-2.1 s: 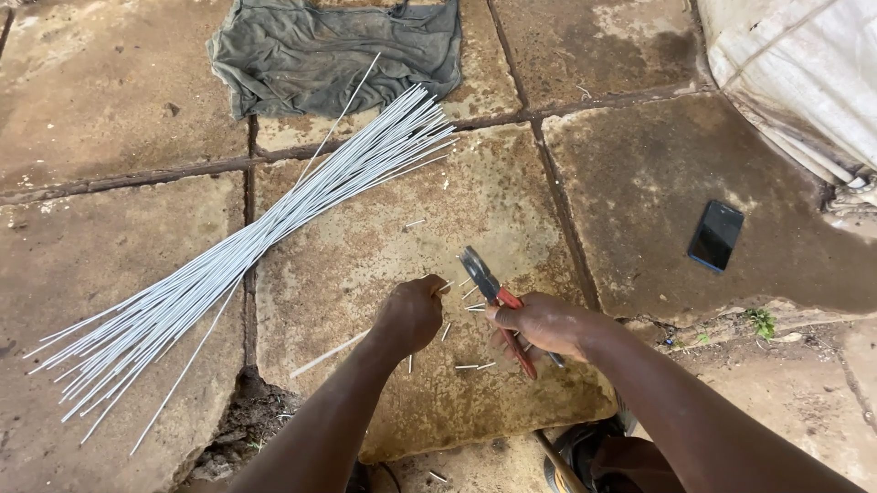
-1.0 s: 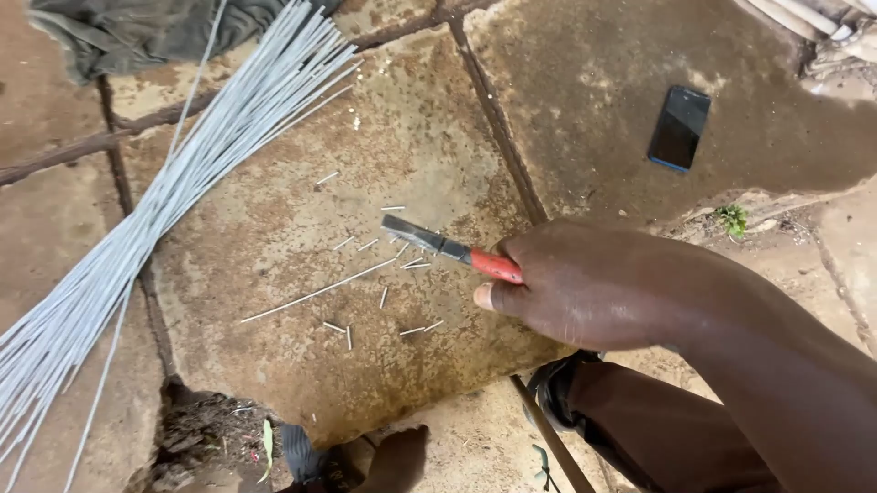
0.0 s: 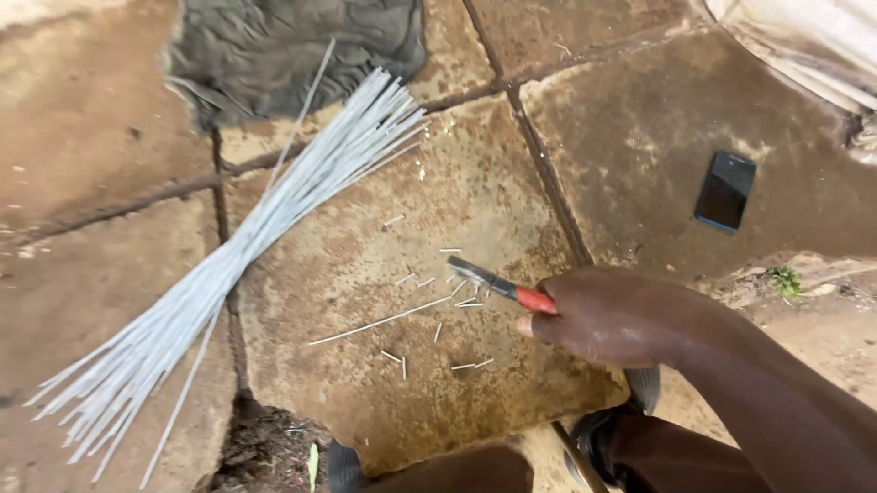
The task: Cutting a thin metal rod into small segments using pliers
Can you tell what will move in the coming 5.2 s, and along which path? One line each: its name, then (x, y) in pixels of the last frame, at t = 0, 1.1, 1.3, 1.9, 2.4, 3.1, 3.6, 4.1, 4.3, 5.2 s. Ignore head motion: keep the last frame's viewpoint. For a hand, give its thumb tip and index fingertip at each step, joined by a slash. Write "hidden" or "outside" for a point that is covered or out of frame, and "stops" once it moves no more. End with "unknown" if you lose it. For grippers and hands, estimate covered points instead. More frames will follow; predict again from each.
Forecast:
red-handled pliers: (523, 294) (527, 290) (493, 311) (447, 311) (448, 311) (451, 308) (454, 316) stops
short thin metal rod: (385, 320) (344, 377) (340, 395) (336, 366) (333, 365) (349, 355) (344, 356) (354, 354) (361, 350) (361, 350)
right hand: (521, 327)/(574, 329) (516, 316)/(554, 334) (478, 335)/(522, 346) (433, 334)/(473, 346) (438, 348)/(459, 357) (442, 321)/(458, 367) (434, 326)/(461, 367) (435, 340)/(473, 352) stops

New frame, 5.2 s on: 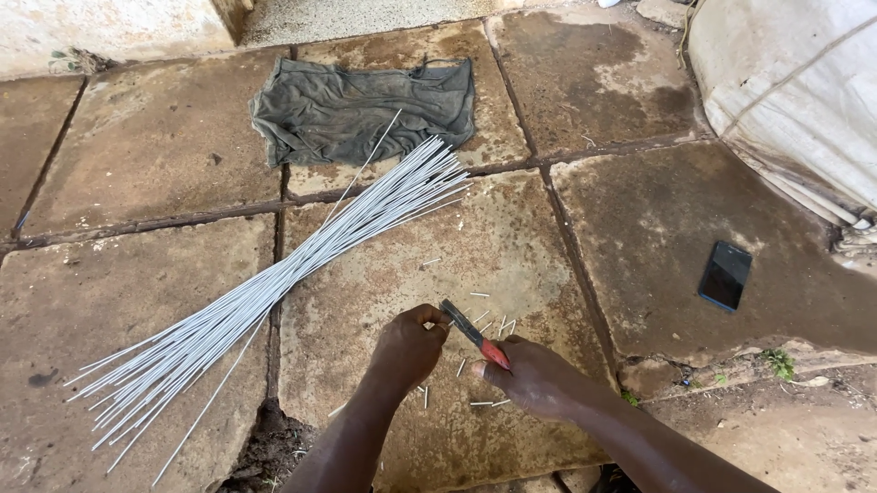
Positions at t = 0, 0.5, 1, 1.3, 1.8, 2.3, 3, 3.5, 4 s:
red-handled pliers: (488, 346) (486, 346) (486, 346) (492, 341) (506, 342) (505, 348) (491, 347) (483, 349) (470, 341)
short thin metal rod: (400, 363) (401, 363) (404, 357) (402, 345) (408, 344) (411, 348) (421, 343) (454, 320) (447, 313)
left hand: (441, 326)/(449, 333) (446, 326)/(453, 335) (442, 327)/(451, 338) (448, 317)/(447, 334) (435, 324)/(454, 318) (439, 325)/(453, 323) (455, 324)/(461, 343) (481, 310)/(466, 340) (477, 302)/(464, 325)
right hand: (474, 361)/(497, 379) (470, 362)/(500, 378) (468, 356)/(505, 391) (477, 353)/(504, 389) (491, 350)/(493, 377) (488, 348)/(493, 382) (476, 364)/(501, 383) (477, 361)/(492, 374) (709, 264)/(757, 287)

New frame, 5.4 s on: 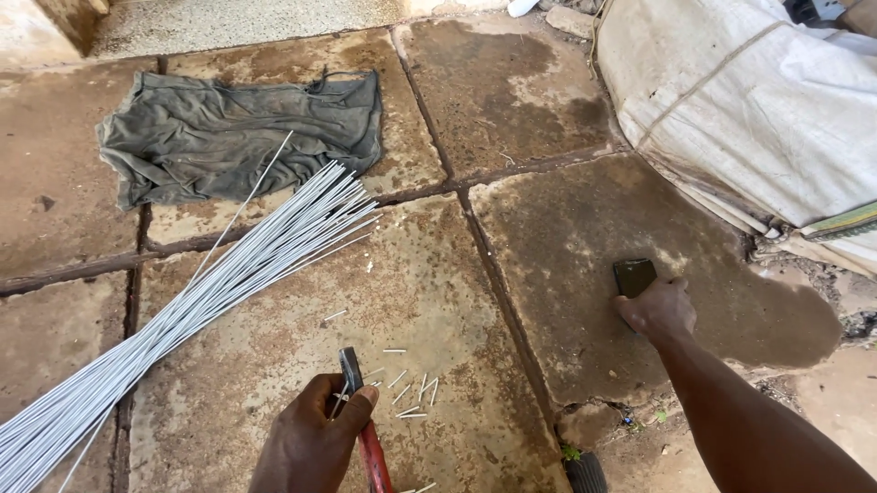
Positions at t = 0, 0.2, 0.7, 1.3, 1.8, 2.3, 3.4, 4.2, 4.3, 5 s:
red-handled pliers: (369, 431) (367, 433) (364, 440) (382, 455) (373, 456) (393, 472) (390, 456) (435, 442) (425, 447) (417, 450)
black smartphone: (636, 288) (605, 275) (465, 322) (466, 347) stops
short thin metal rod: (337, 404) (337, 402) (333, 398) (342, 411) (318, 426) (300, 462) (308, 440) (332, 447) (330, 450) (326, 454)
left hand: (373, 383)/(362, 394) (371, 382)/(359, 397) (363, 390)/(349, 391) (373, 395)/(375, 419) (340, 409)/(330, 435) (357, 420)/(352, 421) (333, 410)/(351, 415) (358, 431)/(366, 438) (357, 432)/(368, 437) (345, 436)/(373, 435)
right hand: (614, 300)/(668, 283) (589, 298)/(625, 267) (457, 348)/(487, 288) outside (356, 492)/outside outside (385, 489)/(377, 492) (423, 477)/(428, 481) (413, 486)/(410, 473) (403, 487)/(426, 478)

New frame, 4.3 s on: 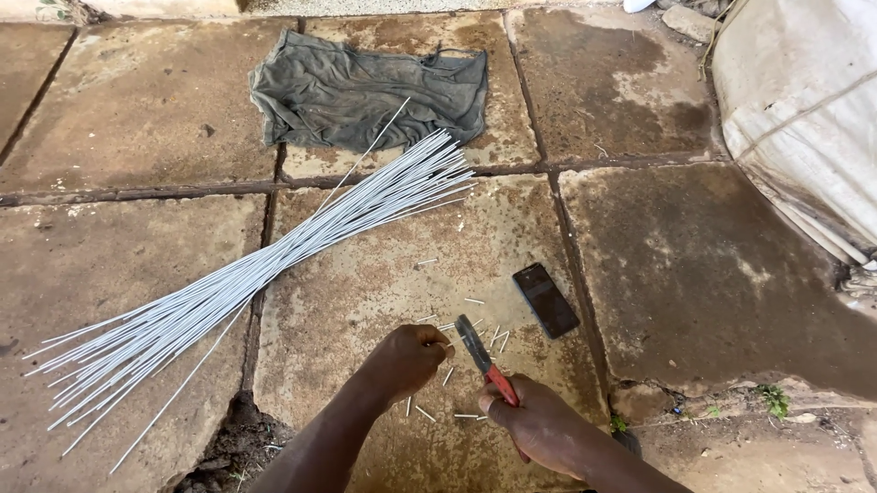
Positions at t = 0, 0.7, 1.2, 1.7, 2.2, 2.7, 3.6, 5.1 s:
red-handled pliers: (496, 375) (492, 373) (492, 380) (488, 392) (480, 388) (481, 384) stops
left hand: (448, 345)/(451, 354) (441, 344)/(460, 351) (446, 347)/(453, 364) (426, 357)/(444, 358) (431, 358)/(446, 373) (440, 354)/(450, 370) (431, 348)/(449, 345) (423, 362)/(443, 369)
right hand: (484, 400)/(477, 395) (479, 396)/(495, 398) (474, 392)/(506, 429) (473, 396)/(481, 440) (462, 402)/(466, 407) (464, 399)/(475, 404) (474, 393)/(486, 425) (468, 391)/(492, 428)

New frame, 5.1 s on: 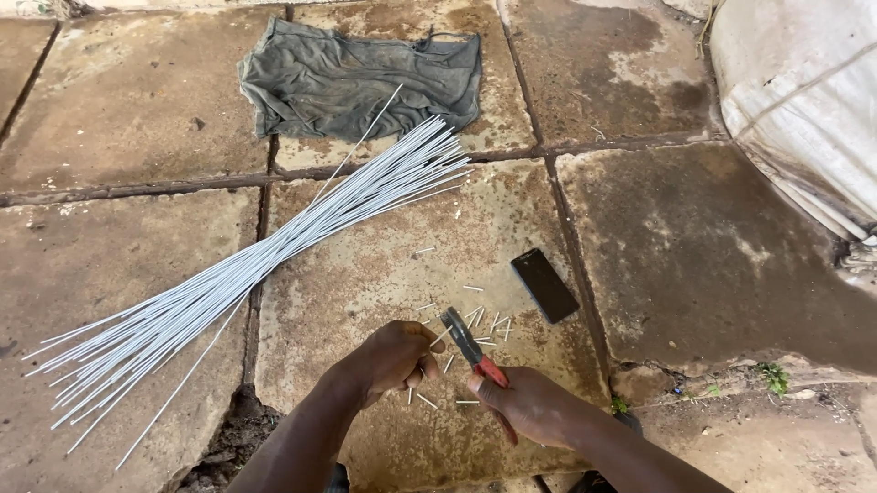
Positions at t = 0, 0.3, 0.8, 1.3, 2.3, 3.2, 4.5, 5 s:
red-handled pliers: (484, 367) (483, 371) (479, 376) (480, 371) (471, 391) (475, 372) (478, 372) (482, 377)
short thin metal rod: (429, 346) (421, 366) (417, 366) (420, 364) (429, 342) (429, 345) (432, 338) hidden
left hand: (423, 350)/(443, 356) (434, 350)/(442, 356) (436, 349)/(444, 361) (434, 348)/(445, 358) (422, 337)/(431, 345) (433, 345)/(436, 356) (430, 335)/(432, 351) (408, 324)/(406, 292)
right hand: (469, 377)/(494, 413) (466, 390)/(495, 412) (462, 391)/(471, 405) (463, 385)/(482, 408) (455, 395)/(464, 436) (458, 387)/(463, 382) (465, 376)/(464, 413) (464, 385)/(491, 415)

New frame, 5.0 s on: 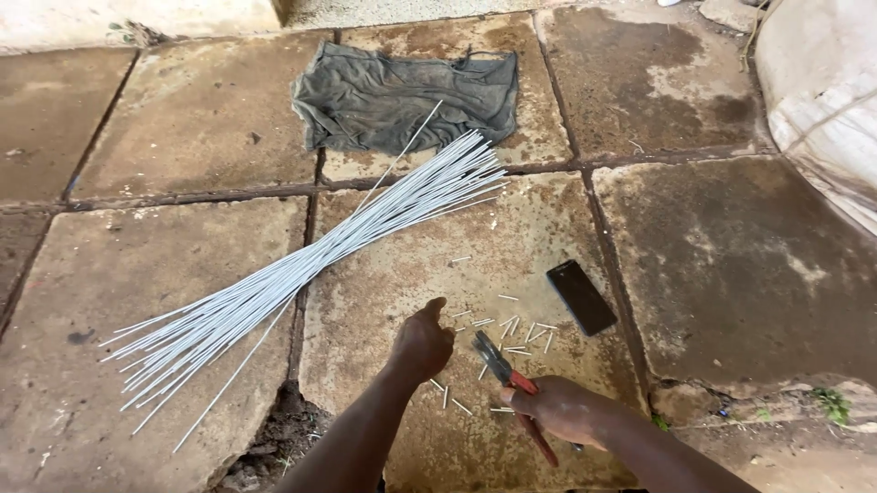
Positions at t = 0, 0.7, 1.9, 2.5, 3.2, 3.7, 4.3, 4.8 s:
red-handled pliers: (518, 385) (545, 348) (614, 341) (566, 389) (537, 386) (533, 387) (529, 391) (519, 388)
long thin metal rod: (312, 268) (331, 237) (487, 432) (376, 409) (391, 426) (412, 418) (406, 417) (405, 419)
left hand: (444, 330)/(442, 300) (287, 312)/(294, 316) (546, 371)/(576, 364) (471, 359)/(483, 358) (481, 368)/(506, 361) (473, 373)/(459, 392) (465, 374)/(488, 376) (462, 378)/(473, 384)
right hand: (499, 392)/(526, 423) (534, 367)/(559, 381) (581, 336)/(586, 340) (548, 399)/(571, 424) (522, 409)/(546, 421) (517, 405)/(530, 416) (526, 433)/(531, 426) (504, 400)/(525, 438)

